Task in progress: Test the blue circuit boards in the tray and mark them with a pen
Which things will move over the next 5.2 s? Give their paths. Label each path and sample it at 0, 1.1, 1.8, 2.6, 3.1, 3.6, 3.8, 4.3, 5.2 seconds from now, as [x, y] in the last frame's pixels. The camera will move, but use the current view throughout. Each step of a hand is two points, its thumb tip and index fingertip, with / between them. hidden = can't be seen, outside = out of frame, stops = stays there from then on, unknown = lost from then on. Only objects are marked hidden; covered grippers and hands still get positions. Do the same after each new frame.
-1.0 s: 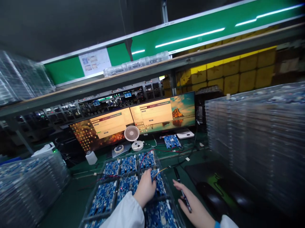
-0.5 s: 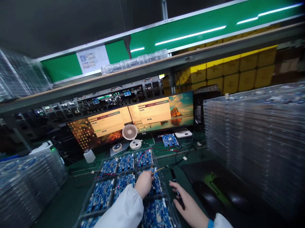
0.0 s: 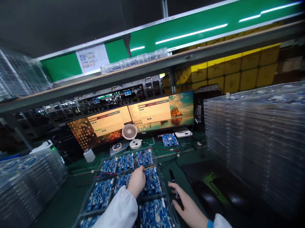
black marker pen: [177, 192] [174, 191] [185, 183] [180, 187] [179, 187] [178, 188] stops
black pen cap: [172, 175] [170, 177] [183, 166] [173, 170] [173, 169] [173, 170] [173, 170] [171, 172] [172, 172]
yellow-tipped test cable: [151, 167] [144, 162] [160, 173] [161, 186] [161, 182] [158, 169] stops
red and black power lead: [143, 155] [143, 155] [143, 155] [153, 169] [151, 168] [147, 163] [147, 163] [147, 163] [140, 160]
left hand: [142, 172]/[145, 173] [138, 169]/[140, 165] [155, 177]/[154, 185] [154, 199]/[156, 201] [153, 189]/[156, 190] [150, 178]/[153, 176] [150, 178]/[153, 177] [150, 181]/[154, 180] [132, 168]/[134, 170]
right hand: [174, 201]/[169, 185] [174, 203]/[168, 187] [178, 188]/[177, 173] [175, 194]/[170, 181] [174, 197]/[170, 182] [173, 198]/[169, 183] stops

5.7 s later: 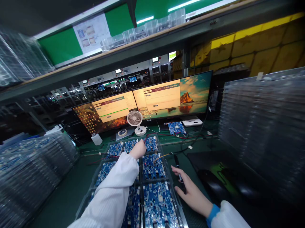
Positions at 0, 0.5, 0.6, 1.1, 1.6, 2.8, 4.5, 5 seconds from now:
black marker pen: [180, 175] [179, 175] [180, 175] [179, 176] [179, 176] [179, 176] [164, 180] [157, 170]
black pen cap: [176, 160] [176, 161] [176, 161] [176, 161] [175, 161] [175, 161] [145, 180] [149, 184]
red and black power lead: [147, 137] [146, 143] [146, 143] [146, 143] [146, 143] [148, 142] [145, 144] [145, 144]
left hand: [144, 144]/[145, 144] [141, 155]/[143, 155] [141, 155]/[143, 155] [140, 154]/[144, 151] [140, 155]/[143, 152] [141, 156]/[146, 151] [147, 185]/[148, 170] [149, 188]/[149, 195]
right hand: [177, 186]/[172, 170] [176, 186]/[172, 170] [176, 186]/[172, 170] [176, 187]/[172, 171] [176, 186]/[172, 170] [176, 187]/[172, 170] [152, 177]/[154, 182] [150, 165]/[154, 175]

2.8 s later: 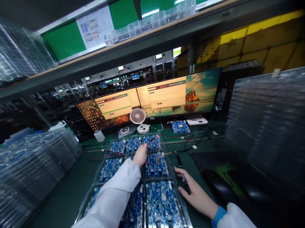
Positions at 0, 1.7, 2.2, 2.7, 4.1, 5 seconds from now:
black marker pen: [183, 175] [169, 180] [161, 170] hidden [143, 158] [151, 160]
black pen cap: [179, 161] [149, 179] [153, 183] [141, 171] [139, 169] [141, 168]
left hand: [144, 154]/[149, 150] [151, 183]/[151, 168] [153, 187]/[153, 194] [142, 183]/[143, 175] [138, 177]/[139, 173] [140, 172]/[143, 174]
right hand: [180, 186]/[176, 170] [157, 176]/[158, 181] [154, 164]/[158, 174] unknown

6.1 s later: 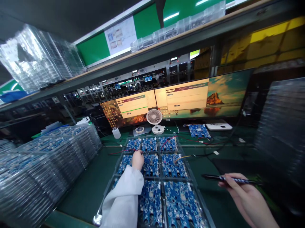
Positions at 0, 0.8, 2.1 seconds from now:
black marker pen: [234, 181] [221, 182] [222, 183]
black pen cap: [211, 177] [202, 182] [202, 184]
red and black power lead: [131, 149] [131, 149] [119, 182]
thin gray test cable: [141, 151] [141, 153] [109, 161]
left hand: [140, 155]/[143, 152] [149, 159]/[149, 158] [120, 193]/[120, 194]
right hand: [225, 177]/[224, 177] [214, 179]/[214, 180] [214, 187]/[215, 181]

